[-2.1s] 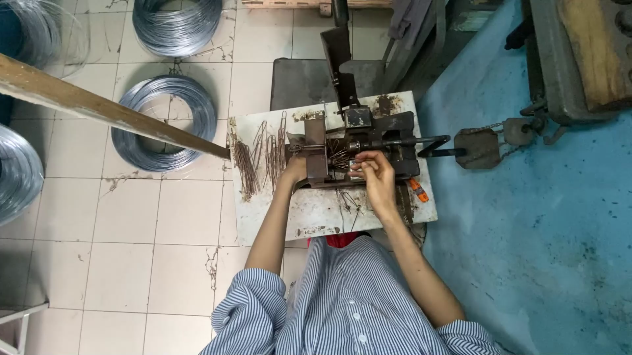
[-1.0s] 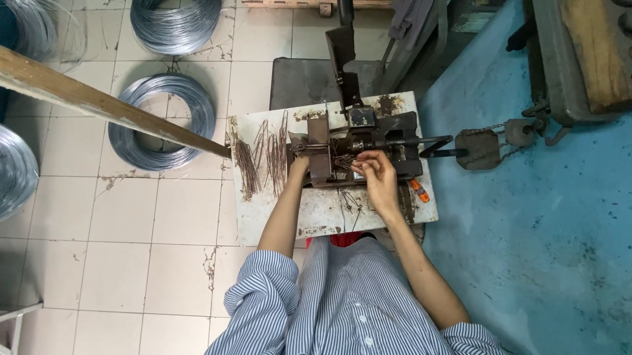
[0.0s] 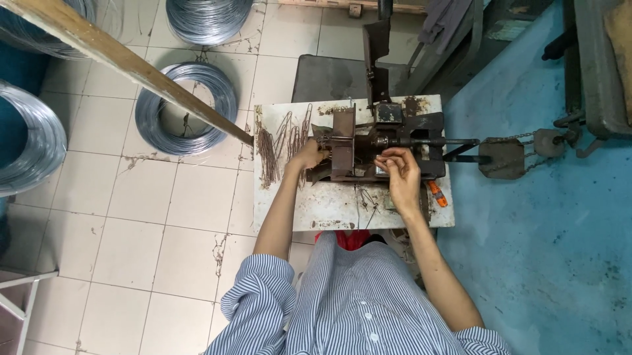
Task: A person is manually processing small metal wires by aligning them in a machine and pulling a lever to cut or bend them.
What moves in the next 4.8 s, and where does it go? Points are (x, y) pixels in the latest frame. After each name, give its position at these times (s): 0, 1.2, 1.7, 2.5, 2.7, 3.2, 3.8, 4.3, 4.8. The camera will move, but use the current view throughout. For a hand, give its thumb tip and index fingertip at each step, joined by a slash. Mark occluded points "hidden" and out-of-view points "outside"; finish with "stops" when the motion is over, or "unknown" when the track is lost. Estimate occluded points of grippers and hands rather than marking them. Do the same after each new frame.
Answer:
bunch of short cut wire pieces: (369, 161) (329, 200) stops
left hand: (327, 153)/(323, 151) (333, 204)/(326, 198) (314, 188)/(311, 180) (319, 169)/(322, 142) (314, 167)/(324, 147) (311, 169)/(316, 163) (307, 176)/(310, 170) (295, 188)/(294, 184) (315, 213)/(319, 205)
right hand: (390, 159)/(386, 152) (337, 216)/(336, 203) (343, 214)/(348, 201) (335, 212)/(332, 200) (328, 205)/(327, 193) (329, 206)/(322, 192) (331, 208)/(325, 198) (334, 206)/(328, 197) (347, 210)/(343, 199)

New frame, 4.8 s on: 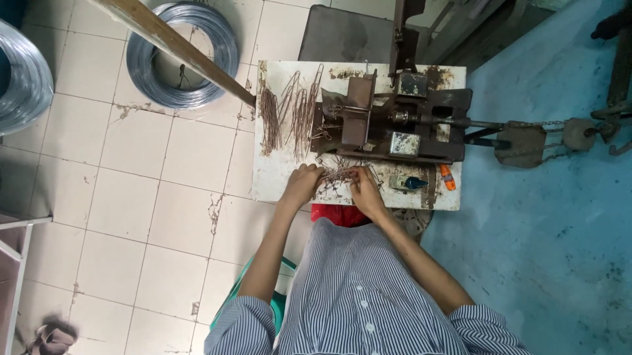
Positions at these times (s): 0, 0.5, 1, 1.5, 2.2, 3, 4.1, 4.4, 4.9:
bunch of short cut wire pieces: (339, 175) (340, 174) (335, 171) (335, 169) (334, 169) (330, 170) (347, 175) (355, 175) (338, 174)
left hand: (319, 185)/(323, 177) (327, 176)/(329, 167) (308, 196)/(308, 194) (313, 152)/(311, 141) (316, 137)/(332, 121) (330, 139)/(332, 129) (330, 176)/(338, 168) (341, 176)/(351, 165) (318, 175)/(319, 161)
right hand: (353, 185)/(350, 174) (351, 191)/(351, 173) (338, 196)/(337, 190) (346, 187)/(344, 182) (348, 185)/(343, 181) (342, 179)/(337, 177) (354, 185)/(355, 169) (360, 186)/(369, 167) (345, 187)/(353, 174)

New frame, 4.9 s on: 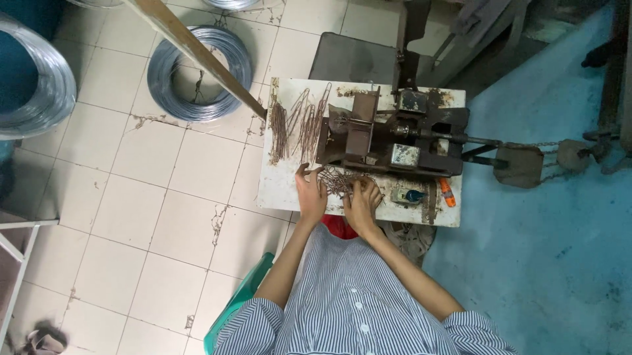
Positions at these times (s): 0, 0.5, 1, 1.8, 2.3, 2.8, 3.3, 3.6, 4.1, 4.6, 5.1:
left hand: (320, 184)/(322, 171) (293, 158)/(284, 148) (285, 144)/(280, 138) (286, 142)/(277, 135) (281, 143)/(283, 140) (281, 145)/(284, 143) (289, 143)/(290, 139) (292, 136)/(295, 133) (293, 133)/(295, 131) (296, 125)/(297, 122) (291, 109)/(292, 105)
right hand: (346, 196)/(354, 185) (334, 187)/(328, 174) (318, 175)/(312, 167) (320, 171)/(313, 163) (319, 174)/(313, 166) (308, 157)/(304, 145) (302, 127)/(302, 104) (311, 116)/(301, 104) (310, 109)/(302, 109) (316, 120)/(317, 113) (308, 126)/(315, 110)

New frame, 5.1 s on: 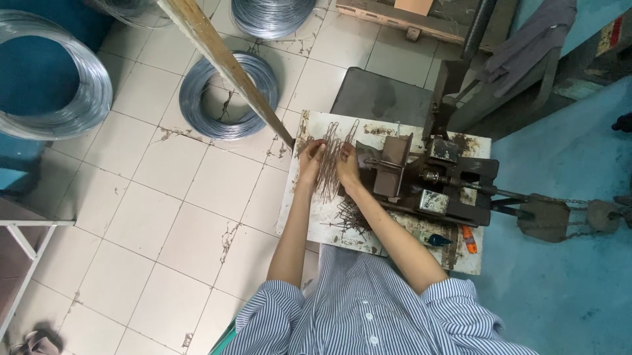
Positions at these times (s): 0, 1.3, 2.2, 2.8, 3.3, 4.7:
small bunch of long wire loops: (331, 160) (398, 165) (407, 168) (395, 164) stops
left hand: (324, 144)/(325, 140) (378, 172)/(380, 163) (388, 184)/(404, 166) (387, 187)/(401, 169) (408, 197)/(407, 164) (400, 198)/(410, 174)
right hand: (337, 160)/(345, 145) (432, 177)/(436, 174) (443, 185)/(446, 184) (406, 205)/(407, 200) (389, 226)/(396, 211) (514, 189)/(517, 190)

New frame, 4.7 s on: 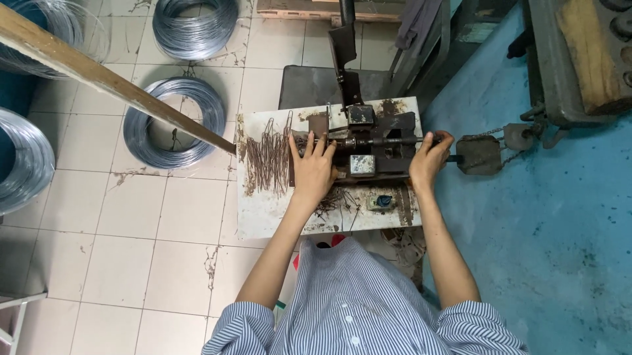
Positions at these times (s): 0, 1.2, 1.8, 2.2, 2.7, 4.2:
left hand: (331, 171)/(334, 145) (332, 166)/(333, 143) (334, 168)/(334, 144) (333, 167)/(325, 133) (334, 168)/(324, 133) (349, 70)/(319, 50)
right hand: (432, 134)/(436, 134) (435, 133)/(439, 135) (429, 134)/(433, 136) (429, 134)/(431, 142) (430, 126)/(425, 152) (410, 135)/(418, 129)

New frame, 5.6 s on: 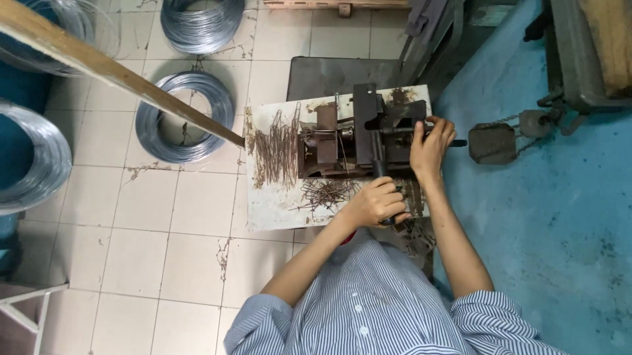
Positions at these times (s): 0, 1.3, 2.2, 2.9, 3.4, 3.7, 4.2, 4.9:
black metal crank handle: (442, 139) (442, 143) (440, 146) (438, 162) (455, 187) (477, 131) (451, 57) (433, 177)
left hand: (412, 214)/(401, 208) (424, 198)/(423, 186) (424, 198)/(424, 186) (423, 192)/(421, 180) (421, 198)/(416, 189) (425, 196)/(408, 200) (423, 195)/(419, 185) (421, 190)/(416, 185)
right hand: (419, 123)/(428, 121) (431, 145)/(433, 139) (422, 166)/(428, 140) (431, 188)/(430, 162) (468, 202)/(465, 189) (502, 138)/(498, 115) (455, 70)/(466, 37) (444, 189)/(438, 178)

